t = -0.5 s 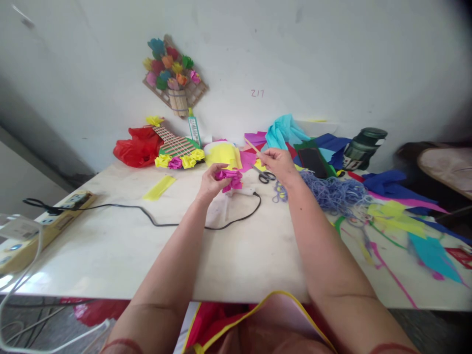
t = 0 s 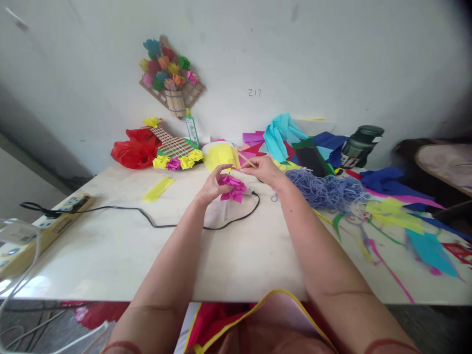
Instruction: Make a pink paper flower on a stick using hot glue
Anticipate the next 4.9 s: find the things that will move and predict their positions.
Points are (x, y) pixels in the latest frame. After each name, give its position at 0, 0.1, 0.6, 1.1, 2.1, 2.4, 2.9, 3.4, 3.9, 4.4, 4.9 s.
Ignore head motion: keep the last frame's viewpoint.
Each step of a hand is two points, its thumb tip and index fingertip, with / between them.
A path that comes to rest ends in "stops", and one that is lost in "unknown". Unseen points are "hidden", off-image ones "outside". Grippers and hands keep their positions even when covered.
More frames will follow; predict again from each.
thin wooden stick: (252, 165) (250, 166) (244, 174) (242, 167) (247, 168) (257, 167) (262, 172) (265, 170) (271, 169) stops
left hand: (235, 189)/(232, 167) (236, 190)/(234, 168) (238, 196)/(242, 171) (236, 188)/(236, 169) (235, 185)/(230, 170) (234, 185)/(230, 173) stops
right hand: (240, 171)/(247, 172) (239, 173)/(240, 173) (235, 182)/(228, 182) (239, 175)/(238, 177) (237, 158)/(241, 168) (244, 166)/(251, 171) (248, 175)/(244, 175) (246, 174)/(239, 172) (252, 174)/(246, 173) (251, 174)/(246, 173) (248, 176)/(241, 173)

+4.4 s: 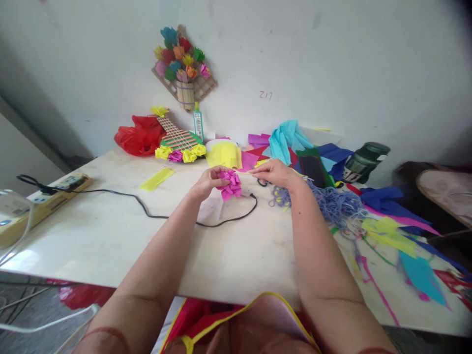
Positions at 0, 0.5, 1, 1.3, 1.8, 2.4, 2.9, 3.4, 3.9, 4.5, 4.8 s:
thin wooden stick: (274, 174) (272, 175) (268, 174) (263, 175) (257, 174) stops
left hand: (232, 182)/(232, 173) (233, 184)/(233, 175) (234, 187)/(235, 178) (234, 188)/(235, 179) (232, 184)/(235, 178) (231, 174)/(227, 182) (234, 176)/(231, 181) (237, 179)/(234, 181) stops
right hand: (252, 176)/(247, 174) (249, 177)/(242, 173) (247, 178)/(237, 172) (240, 177)/(233, 173) (238, 176)/(231, 172) (236, 178)/(228, 174) (238, 175)/(233, 175) (238, 177)/(236, 178) (238, 177)/(234, 177) (239, 178)/(235, 180) (239, 179)/(236, 181)

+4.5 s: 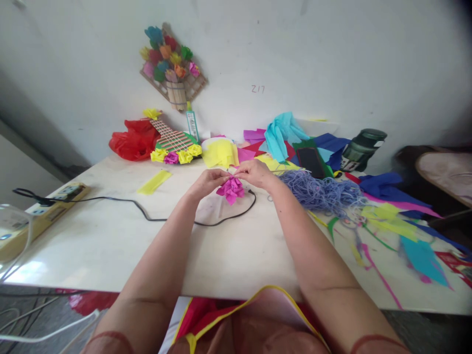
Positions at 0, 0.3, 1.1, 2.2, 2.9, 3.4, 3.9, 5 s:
thin wooden stick: (254, 172) (255, 172) (256, 171) (256, 169) (258, 169) (257, 168) (261, 169) (268, 164)
left hand: (233, 179)/(232, 179) (232, 180)/(231, 181) (234, 188)/(232, 178) (230, 187)/(232, 179) stops
right hand: (235, 176)/(232, 177) (235, 177)/(232, 179) (236, 176)/(234, 177) (236, 176)/(233, 177) (236, 175)/(233, 175) (236, 173)/(232, 174) (239, 173)/(232, 172) (244, 170)/(240, 171)

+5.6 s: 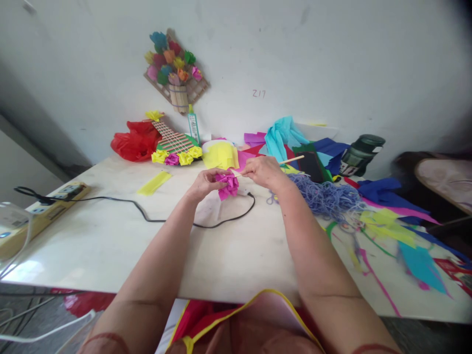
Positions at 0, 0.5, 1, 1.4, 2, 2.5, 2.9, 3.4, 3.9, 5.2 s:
right hand: (244, 173)/(240, 175) (243, 172)/(240, 174) (247, 171)/(245, 171) (252, 169)/(249, 170) (251, 168)/(248, 170) (249, 170)/(247, 171) stops

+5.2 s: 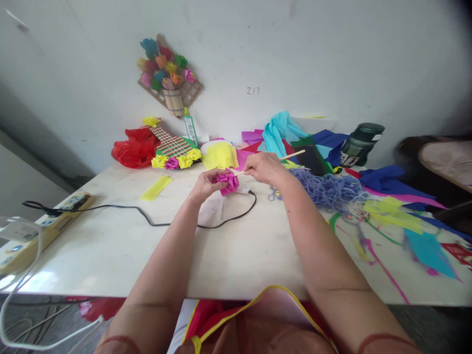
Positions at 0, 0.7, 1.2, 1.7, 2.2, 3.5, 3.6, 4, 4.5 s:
pink paper flower: (229, 183) (229, 184) (225, 178) (223, 172) (226, 173) (231, 179) stops
thin wooden stick: (269, 163) (270, 164) (273, 163) (255, 169) (253, 173) (252, 171) (251, 172) (257, 173) (265, 171)
left hand: (231, 184)/(230, 173) (231, 185)/(230, 175) (226, 179)/(224, 169) (221, 172)/(217, 158) (226, 172)/(216, 155) (232, 185)/(229, 166) stops
right hand: (247, 170)/(244, 171) (248, 170)/(246, 172) (254, 165)/(252, 168) (235, 168)/(240, 175) (235, 169)/(242, 171) (238, 173)/(241, 174) (235, 169)/(242, 173) (242, 165)/(246, 174) (246, 174)/(251, 177)

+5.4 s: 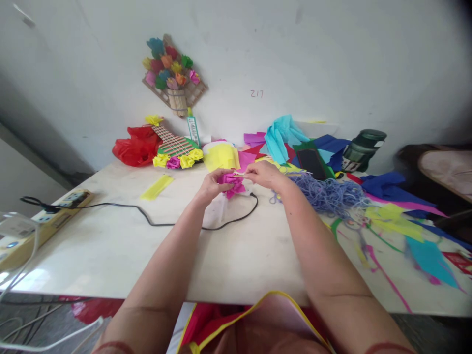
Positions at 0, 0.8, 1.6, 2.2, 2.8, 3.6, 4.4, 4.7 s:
right hand: (244, 176)/(247, 181) (240, 172)/(244, 177) (236, 174)/(242, 176) (238, 176)/(244, 176) (239, 176)/(244, 176) (242, 174)/(243, 177) (238, 174)/(236, 174) (238, 175)/(236, 174)

